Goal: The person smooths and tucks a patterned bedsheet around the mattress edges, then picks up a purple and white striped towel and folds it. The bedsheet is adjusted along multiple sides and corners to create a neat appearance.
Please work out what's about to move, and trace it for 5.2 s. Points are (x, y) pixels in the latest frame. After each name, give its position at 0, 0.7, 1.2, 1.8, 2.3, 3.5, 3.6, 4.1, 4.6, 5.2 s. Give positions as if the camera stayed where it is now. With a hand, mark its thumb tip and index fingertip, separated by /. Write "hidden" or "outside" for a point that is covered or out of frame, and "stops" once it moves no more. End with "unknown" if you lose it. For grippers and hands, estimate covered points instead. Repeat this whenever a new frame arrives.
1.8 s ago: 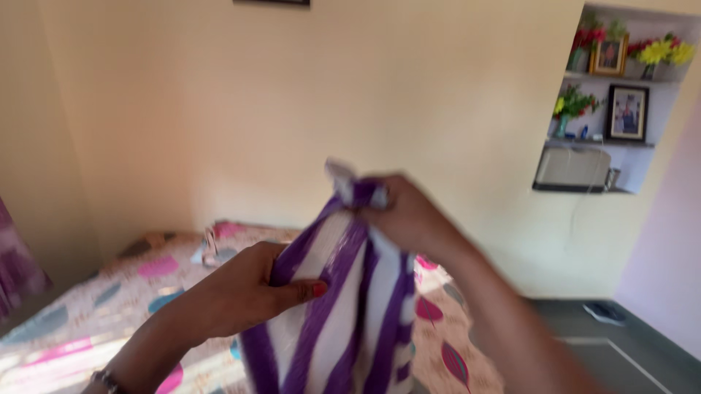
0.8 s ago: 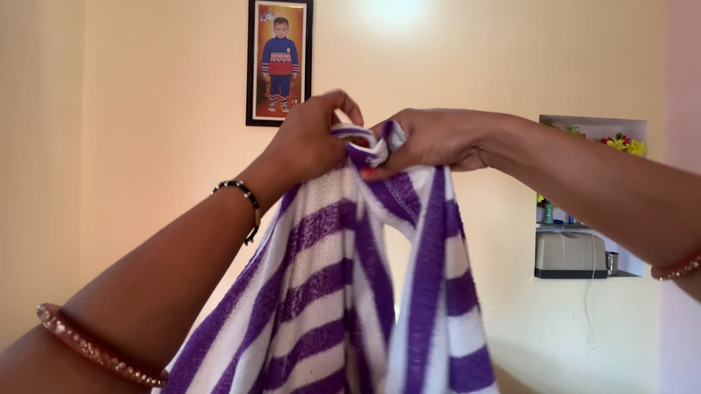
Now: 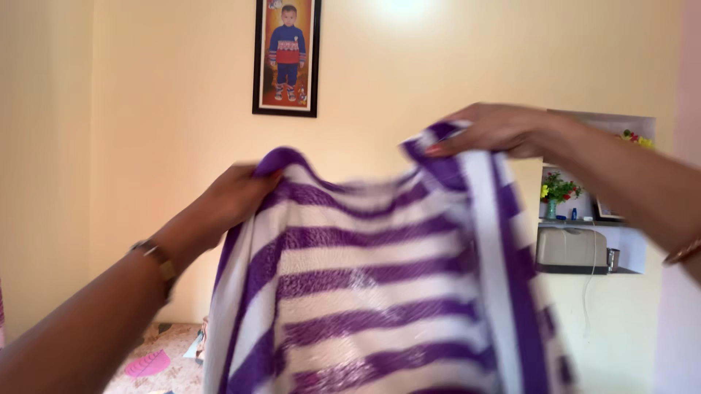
purple and white striped towel: (378, 285) (367, 314) (370, 319) outside outside outside outside outside (341, 361) (425, 303)
left hand: (283, 179)/(292, 193) (267, 303)/(250, 295) (126, 362)/(107, 369) outside outside outside outside outside (341, 281)/(348, 283) (404, 295)/(403, 312)
right hand: (434, 152)/(432, 144) (419, 178)/(416, 180) (427, 169)/(435, 175) (258, 322)/(258, 313) outside outside outside outside (365, 253)/(352, 251) (448, 166)/(438, 167)

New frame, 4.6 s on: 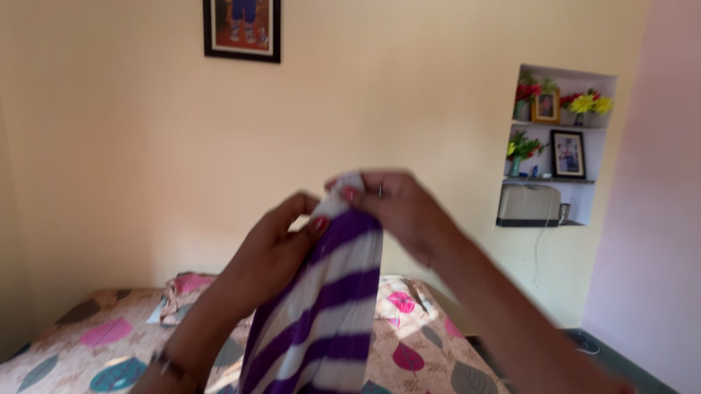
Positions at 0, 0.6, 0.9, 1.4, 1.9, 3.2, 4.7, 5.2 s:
purple and white striped towel: (323, 306) (412, 247) (383, 191) (370, 199) (316, 217) outside (363, 322) (364, 251)
left hand: (323, 224)/(330, 227) (390, 239)/(386, 256) (344, 76)/(336, 85) (330, 69)/(302, 95) (306, 93)/(286, 130) (340, 358)/(346, 377) (304, 254)/(300, 276) (357, 148)/(363, 187)
right hand: (349, 194)/(335, 192) (447, 97)/(434, 98) (536, 3)/(527, 12) (539, 1)/(525, 3) (492, 72)/(482, 70) (369, 311)/(364, 317) (413, 204)/(415, 194) (374, 115)/(371, 136)

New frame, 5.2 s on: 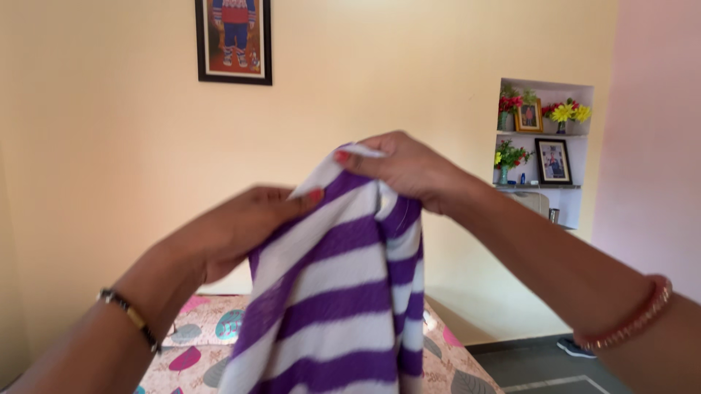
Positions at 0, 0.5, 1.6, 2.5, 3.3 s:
purple and white striped towel: (334, 279) (355, 253) (333, 333) (365, 302) (352, 207)
left hand: (322, 190)/(332, 221) (263, 208)/(262, 238) (339, 246)/(329, 253) (266, 209)/(279, 223) outside
right hand: (338, 159)/(339, 174) (443, 70)/(435, 85) (384, 238)/(380, 208) (412, 208)/(407, 221) (459, 56)/(454, 87)

